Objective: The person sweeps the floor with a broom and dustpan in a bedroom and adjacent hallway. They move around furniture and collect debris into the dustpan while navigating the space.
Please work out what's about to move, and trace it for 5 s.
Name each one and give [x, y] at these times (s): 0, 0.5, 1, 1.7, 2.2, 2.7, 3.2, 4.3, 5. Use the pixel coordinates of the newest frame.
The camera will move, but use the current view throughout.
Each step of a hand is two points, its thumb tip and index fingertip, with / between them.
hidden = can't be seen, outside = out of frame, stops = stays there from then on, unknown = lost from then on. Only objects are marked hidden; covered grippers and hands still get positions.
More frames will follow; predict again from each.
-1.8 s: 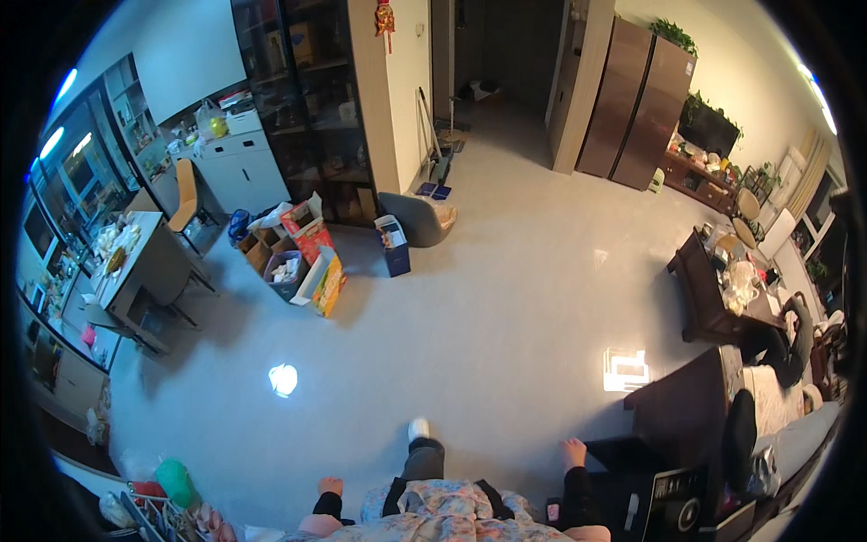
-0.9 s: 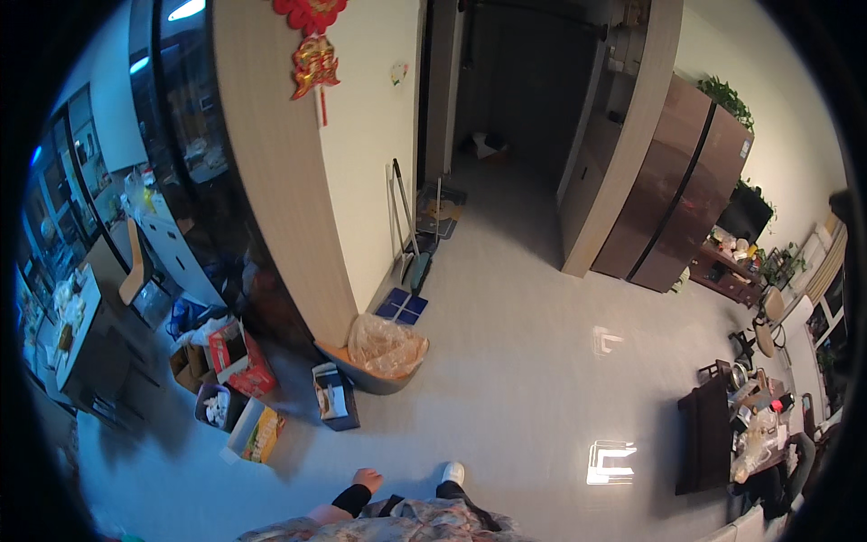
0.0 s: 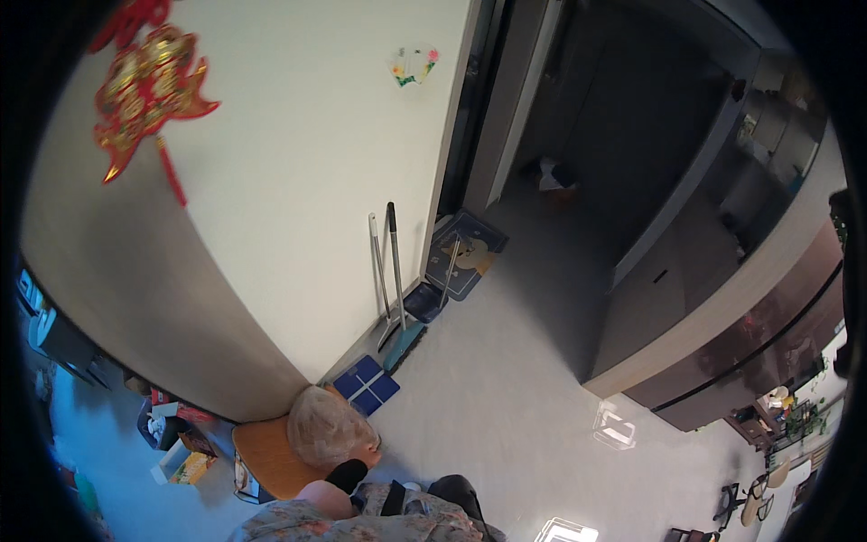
teal broom with grey handle: [404, 333] [404, 333] [400, 330] [410, 329] [463, 313] [489, 317] [491, 262] [469, 286] [431, 412]
dark blue long-handled dustpan: [425, 301] [425, 301] [425, 301] [425, 301] [425, 301] [425, 301] [428, 294] [504, 370] [542, 491]
left hand: [379, 458]/[371, 455] [423, 353]/[417, 357] [398, 248]/[378, 253] [411, 259]/[401, 260] [501, 251]/[491, 250] [540, 217]/[524, 210] [463, 253]/[444, 256] [567, 338]/[572, 347] [614, 491]/[620, 489]
right hand: outside [589, 433]/[593, 439] [574, 275]/[577, 278] [519, 212]/[524, 214] [504, 230]/[511, 240] [518, 266]/[519, 261] [525, 220]/[530, 218] [507, 250]/[511, 246] [466, 367]/[469, 365]

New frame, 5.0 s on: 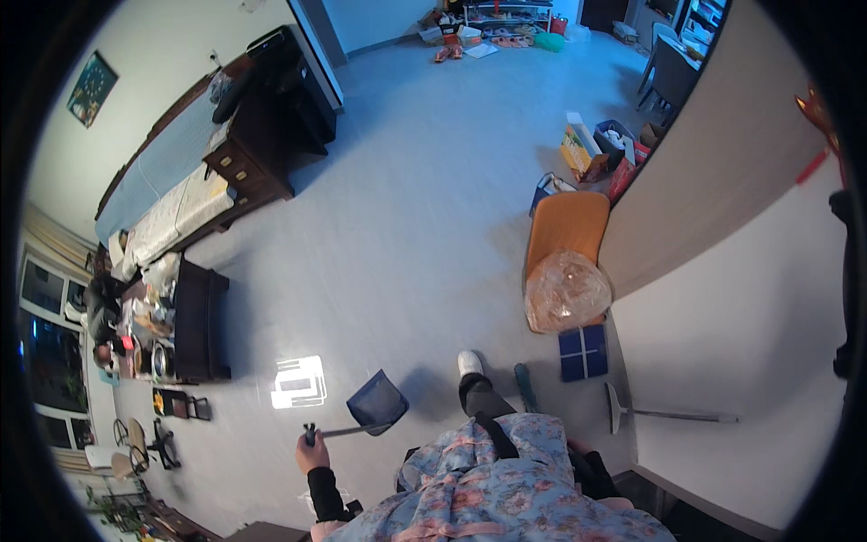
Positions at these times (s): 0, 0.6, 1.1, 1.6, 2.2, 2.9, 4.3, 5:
teal broom with grey handle: [526, 390] hidden hidden [440, 116] [439, 73] [423, 46] [409, 44] [383, 42]
dark blue long-handled dustpan: [377, 404] [329, 309] [321, 181] [358, 101] [372, 62] [369, 35] [378, 39] [358, 41]
left hand: [317, 431]/[311, 437] [255, 287]/[252, 297] [282, 135]/[276, 141] [309, 62]/[305, 68] [342, 22]/[339, 25] [340, 5]/[337, 8] [347, 2]/[346, 4] [328, 11]/[326, 13]
right hand: [558, 439]/[557, 443] [502, 294]/[499, 301] [455, 205]/[452, 204] [442, 123]/[441, 122] [435, 80]/[435, 80] [407, 52]/[409, 54] [376, 47]/[377, 50] [373, 44]/[370, 45]

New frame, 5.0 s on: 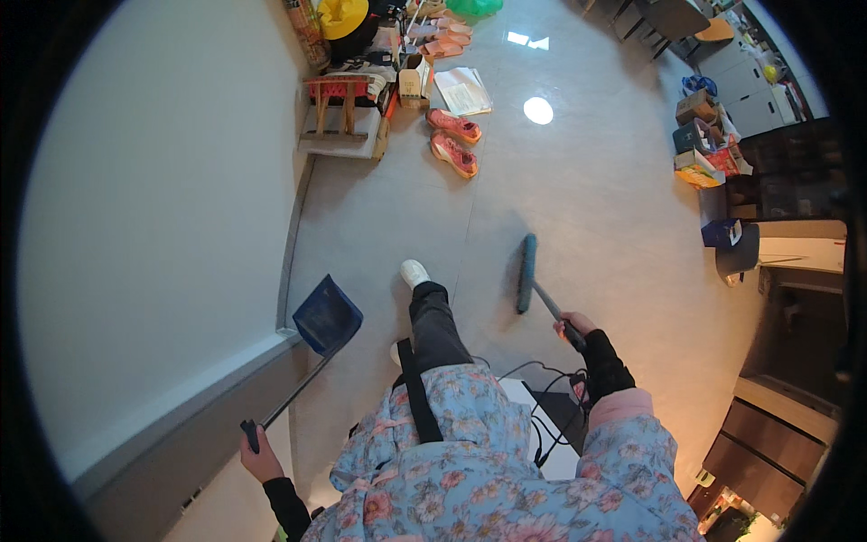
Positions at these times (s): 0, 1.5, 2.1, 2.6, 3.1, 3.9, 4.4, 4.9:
teal broom with grey handle: [534, 283] [519, 291] [495, 280] [424, 340] [369, 387] [379, 347] [368, 394] [348, 391]
dark blue long-handled dustpan: [327, 317] [322, 357] [306, 369] [293, 434] [300, 490] [294, 488] [289, 508] [289, 515]
left hand: [257, 428]/[256, 431] [267, 458]/[269, 460] [266, 487]/[265, 487] [291, 521]/[293, 522] outside outside outside outside
right hand: [558, 312]/[557, 321] [548, 345]/[551, 352] [511, 331]/[512, 336] [452, 387]/[454, 388] [418, 419]/[429, 424] [409, 371]/[415, 385] [402, 438]/[415, 443] [393, 431]/[403, 444]

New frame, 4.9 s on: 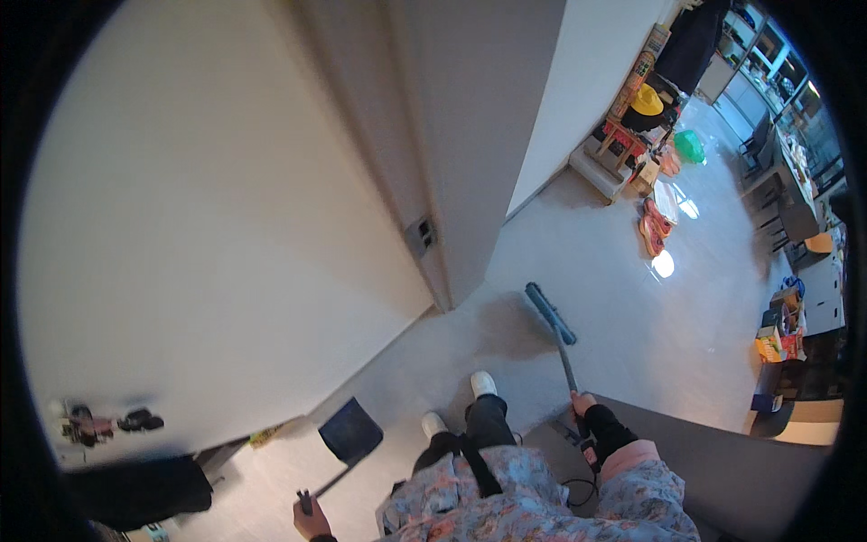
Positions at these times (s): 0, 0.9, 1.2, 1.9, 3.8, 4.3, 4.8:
teal broom with grey handle: [555, 328] [543, 247] [533, 287] [475, 401] [327, 421] [286, 443] [259, 491]
dark blue long-handled dustpan: [351, 432] [436, 376] [404, 369] [322, 430] [210, 512] [199, 513] [194, 530]
left hand: [312, 498]/[307, 501] [327, 462]/[320, 471] [306, 452]/[300, 458] [274, 482]/[267, 477] outside outside outside
right hand: [571, 389]/[571, 408] [544, 326]/[546, 338] [548, 373]/[552, 388] [483, 481]/[482, 499] [341, 440]/[339, 446] [303, 474]/[301, 481] [285, 529]/[295, 539]

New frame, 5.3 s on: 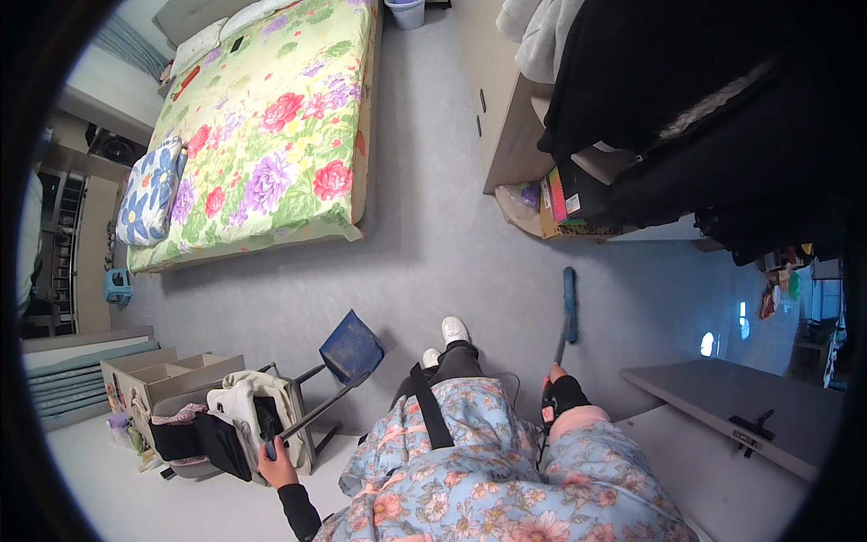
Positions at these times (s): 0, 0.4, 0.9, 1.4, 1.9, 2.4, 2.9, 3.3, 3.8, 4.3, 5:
teal broom with grey handle: [568, 321] [529, 329] [444, 305] [236, 280] [153, 286] [103, 308] [87, 293] [94, 263] [104, 221] [118, 174] [134, 122]
dark blue long-handled dustpan: [351, 350] [325, 319] [237, 316] [177, 331] [131, 334] [111, 334] [97, 320] [90, 307] [89, 279] [94, 223] [109, 164]
left hand: [277, 438]/[273, 443] [255, 387]/[251, 389] [215, 379]/[213, 380] [175, 367]/[175, 372] [134, 355]/[135, 361] [112, 345]/[114, 351] [96, 334]/[98, 339] [89, 326]/[91, 332] [87, 291]/[87, 295] [87, 237]/[86, 240] [95, 185]/[94, 187]
right hand: [558, 362]/[546, 376] [540, 376]/[534, 392] [492, 344]/[496, 360] [278, 274]/[288, 281] [171, 261]/[175, 262] [117, 286]/[120, 288] [100, 279]/[102, 281] [102, 258]/[103, 261] [107, 228]/[105, 232] [117, 190]/[116, 196] [130, 139]/[132, 141]

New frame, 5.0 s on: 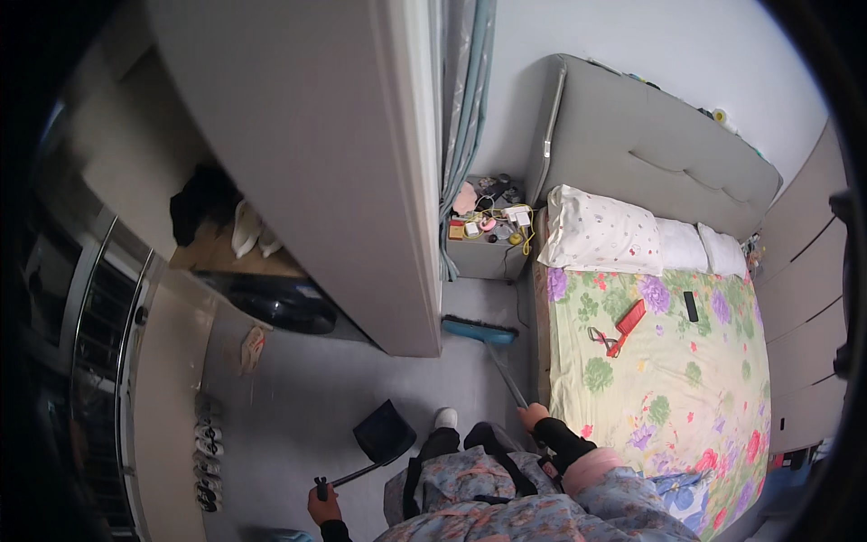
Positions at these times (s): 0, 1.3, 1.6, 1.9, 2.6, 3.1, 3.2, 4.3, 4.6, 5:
teal broom with grey handle: [485, 340] [498, 324] [500, 389] [498, 382] [498, 380] [486, 478] [473, 491] [458, 448] [470, 505] outside
dark blue long-handled dustpan: [383, 434] [430, 442] [405, 479] [393, 524] outside outside outside outside outside outside
left hand: [331, 487]/[324, 488] [378, 541]/outside outside outside outside outside outside outside outside outside
right hand: [517, 409]/[527, 418] [536, 397]/[538, 382] [541, 456]/[544, 441] [546, 438]/[550, 430] [537, 439]/[539, 428] [483, 540]/[487, 532] outside/[480, 541] [503, 498]/[503, 485] outside outside

